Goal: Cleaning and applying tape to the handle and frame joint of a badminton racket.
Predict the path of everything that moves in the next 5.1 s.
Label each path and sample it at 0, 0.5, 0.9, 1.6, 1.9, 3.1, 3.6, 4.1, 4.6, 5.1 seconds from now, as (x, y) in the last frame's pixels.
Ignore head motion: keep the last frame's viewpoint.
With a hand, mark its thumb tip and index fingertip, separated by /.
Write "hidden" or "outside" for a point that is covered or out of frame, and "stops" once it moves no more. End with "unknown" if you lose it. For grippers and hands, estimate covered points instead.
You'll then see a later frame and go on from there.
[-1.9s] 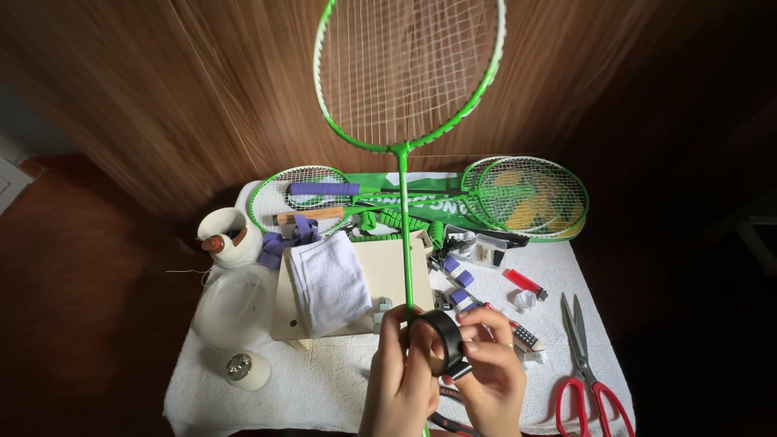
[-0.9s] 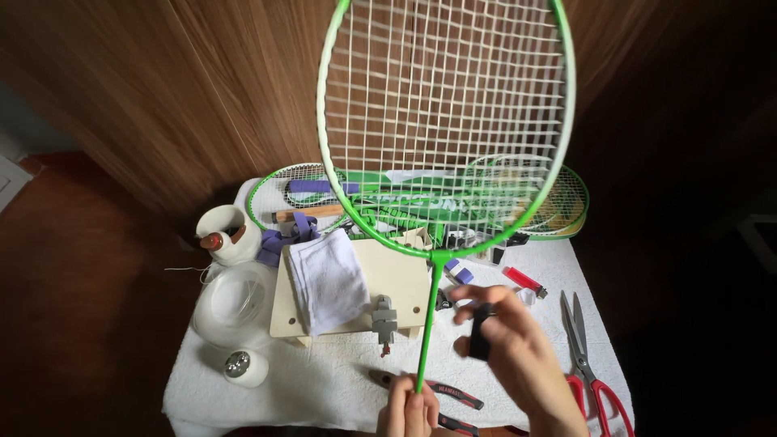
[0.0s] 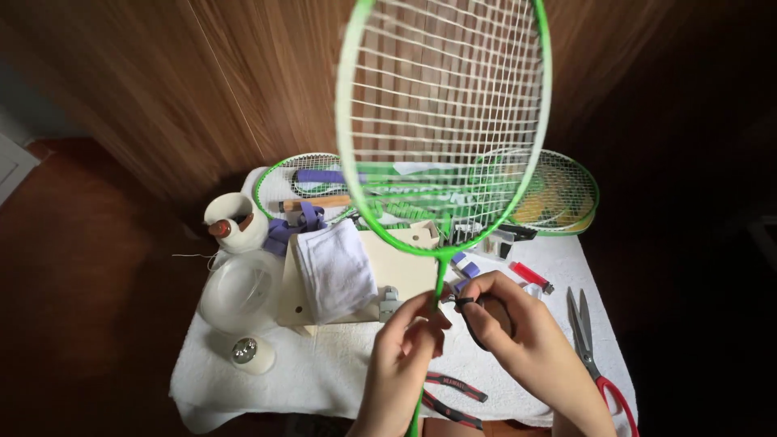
green and white badminton racket: (443, 255) (436, 267) (425, 263) (401, 261) (422, 271) (435, 274) (435, 274) (430, 275) (432, 280) (435, 274)
roll of black tape: (488, 323) (495, 322) (479, 327) (482, 310) (496, 301) (486, 321) (484, 317) (486, 317) (488, 310) (483, 304)
left hand: (433, 330)/(440, 296) (434, 312)/(435, 281) (448, 311)/(450, 311) (422, 302)/(429, 299) (418, 306)/(423, 275) (421, 308)/(431, 280) (427, 308)/(439, 283) (421, 304)/(438, 286) (420, 306)/(432, 325) (418, 297)/(434, 326)
right hand: (468, 311)/(465, 306) (480, 318)/(483, 284) (460, 378)/(469, 306) (485, 327)/(484, 308) (490, 319)/(493, 298) (484, 339)/(486, 323) (483, 339)/(484, 320) (484, 335)/(487, 319) (489, 329)/(495, 313) (482, 320)/(486, 305)

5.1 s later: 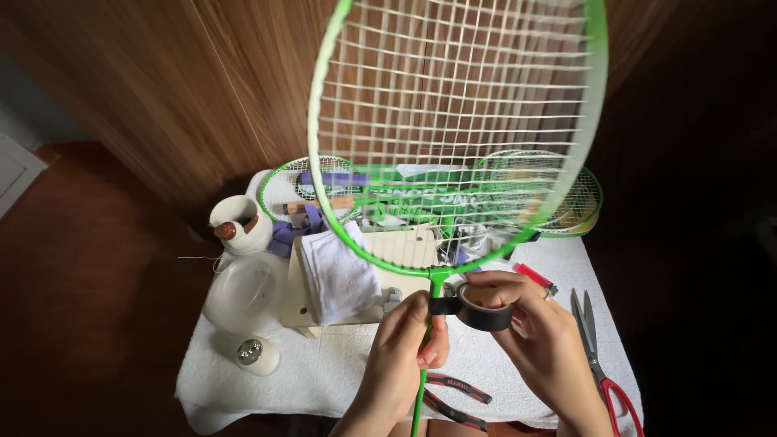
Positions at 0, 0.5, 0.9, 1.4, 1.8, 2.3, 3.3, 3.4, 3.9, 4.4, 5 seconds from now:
green and white badminton racket: (437, 276) (425, 282) (419, 282) (414, 292) (408, 297) (397, 289) (399, 285) (394, 293) (393, 295) (392, 302) (388, 290)
roll of black tape: (484, 306) (475, 314) (469, 317) (451, 316) (445, 324) (442, 321) (440, 324) (437, 321) (437, 327) (440, 334) (431, 335)
left hand: (420, 298)/(436, 328) (419, 306)/(429, 301) (414, 306)/(423, 300) (399, 300)/(414, 306) (397, 309)/(404, 299) (385, 310)/(402, 311) (384, 303)/(406, 298) (387, 307)/(408, 300) (384, 310)/(403, 300) (390, 333)/(402, 300) (394, 334)/(393, 324)
right hand: (484, 322)/(488, 307) (477, 329)/(480, 309) (476, 336)/(479, 312) (462, 340)/(464, 314) (453, 346)/(454, 324) (451, 345)/(444, 315) (451, 345)/(452, 317) (449, 347)/(446, 316) (451, 349)/(453, 325) (453, 360)/(449, 326) (438, 359)/(433, 322)

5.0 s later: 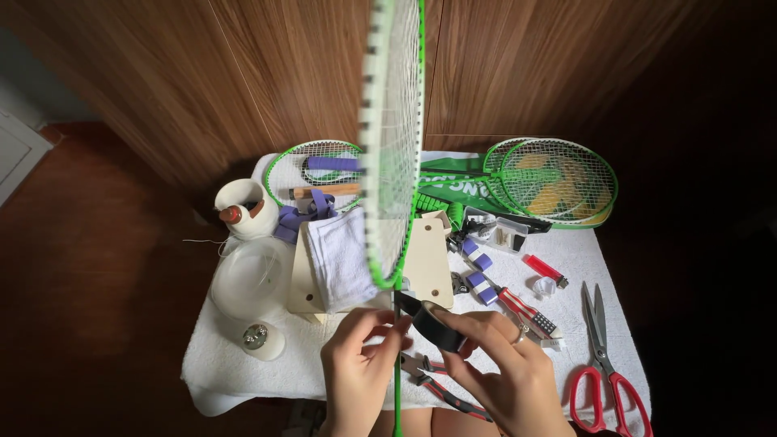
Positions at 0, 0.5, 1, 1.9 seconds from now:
roll of black tape: (439, 328) (428, 322) (434, 314) (425, 315)
left hand: (401, 326)/(400, 315) (390, 323)/(404, 327) (388, 322)/(405, 337) (395, 332)/(400, 336)
right hand: (446, 351)/(442, 314) (439, 349)/(437, 312) (447, 335)/(442, 304) (438, 340)/(431, 303)

